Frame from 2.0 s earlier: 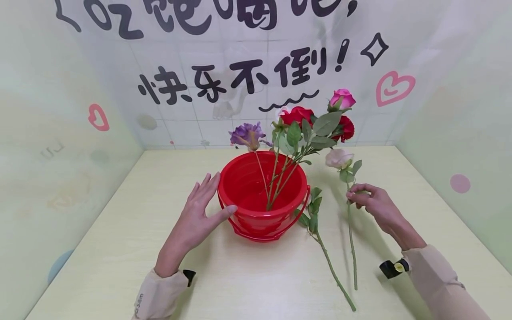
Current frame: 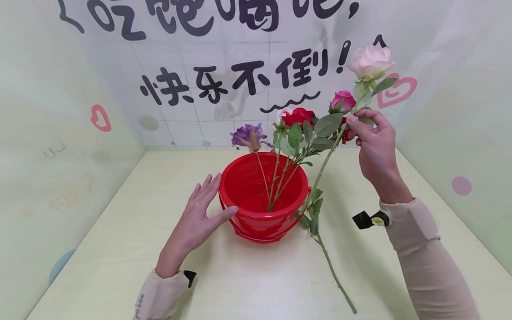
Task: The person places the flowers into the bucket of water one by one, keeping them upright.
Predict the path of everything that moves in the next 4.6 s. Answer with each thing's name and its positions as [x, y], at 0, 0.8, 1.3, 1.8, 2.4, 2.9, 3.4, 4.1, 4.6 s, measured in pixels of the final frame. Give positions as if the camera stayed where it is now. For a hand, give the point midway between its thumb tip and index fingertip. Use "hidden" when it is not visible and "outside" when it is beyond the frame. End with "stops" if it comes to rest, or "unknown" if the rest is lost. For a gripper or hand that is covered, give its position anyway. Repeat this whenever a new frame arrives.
pale pink rose: [346, 126] [327, 131] [317, 142] [313, 149] [310, 156] [308, 159] [307, 162] stops
right hand: [344, 116] [324, 124] [312, 138] [307, 148] [302, 157] [301, 162] [298, 164] [297, 168] [297, 170]

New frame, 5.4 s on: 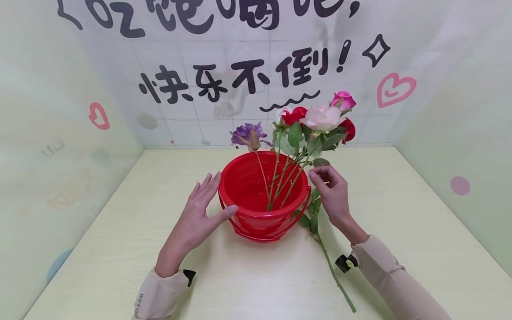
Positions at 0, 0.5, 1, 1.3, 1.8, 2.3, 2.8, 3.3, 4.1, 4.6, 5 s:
cream white rose: [317, 234] [317, 234] [317, 234] [317, 234] [317, 234] [316, 231] [315, 231] [314, 231] [330, 212] [347, 194] [349, 196]
right hand: [304, 173] [318, 183] [318, 198] [314, 209] [309, 220] [305, 223] [305, 224] [306, 223] [321, 199] [339, 182] [342, 186]

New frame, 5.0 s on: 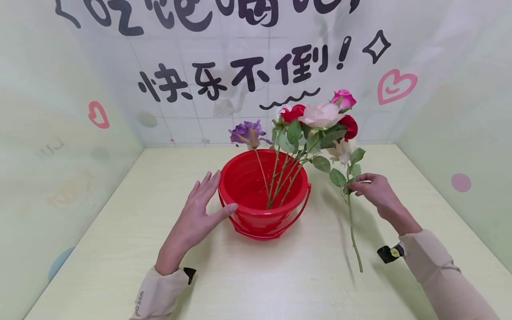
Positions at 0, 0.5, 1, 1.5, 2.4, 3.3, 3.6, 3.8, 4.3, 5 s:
cream white rose: [349, 194] [360, 185] [374, 165] [373, 150] [351, 129] [337, 128] [330, 135] [326, 143] [316, 158] [310, 165]
right hand: [342, 184] [354, 176] [374, 157] [370, 143] [347, 126] [332, 122] [325, 129] [321, 135] [311, 152] [305, 163]

